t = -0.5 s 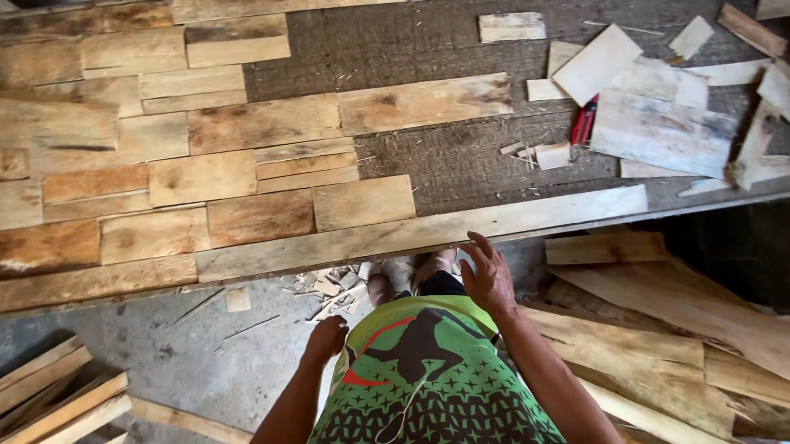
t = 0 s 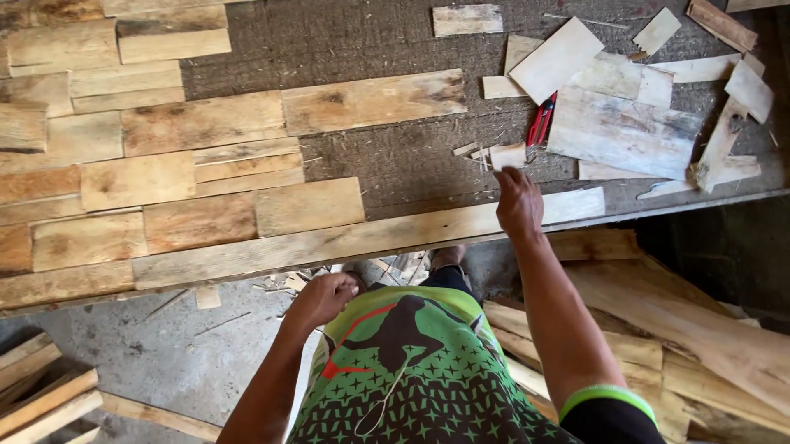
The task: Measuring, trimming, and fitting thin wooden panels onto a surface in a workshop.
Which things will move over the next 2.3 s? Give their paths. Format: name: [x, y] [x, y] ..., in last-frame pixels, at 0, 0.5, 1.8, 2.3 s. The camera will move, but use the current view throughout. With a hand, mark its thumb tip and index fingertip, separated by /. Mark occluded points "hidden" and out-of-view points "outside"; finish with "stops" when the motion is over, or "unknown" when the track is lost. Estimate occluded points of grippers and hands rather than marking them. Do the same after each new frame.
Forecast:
small wood veneer scraps and splinters: [496, 155] [474, 150] [450, 173] [323, 302]
left hand: [357, 290]/[354, 292] [449, 167]/[443, 153] [430, 170]/[429, 174] [325, 307]/[321, 307]
right hand: [506, 186]/[496, 172] [487, 154]/[485, 149] [465, 180]/[466, 177] [390, 241]/[384, 229]

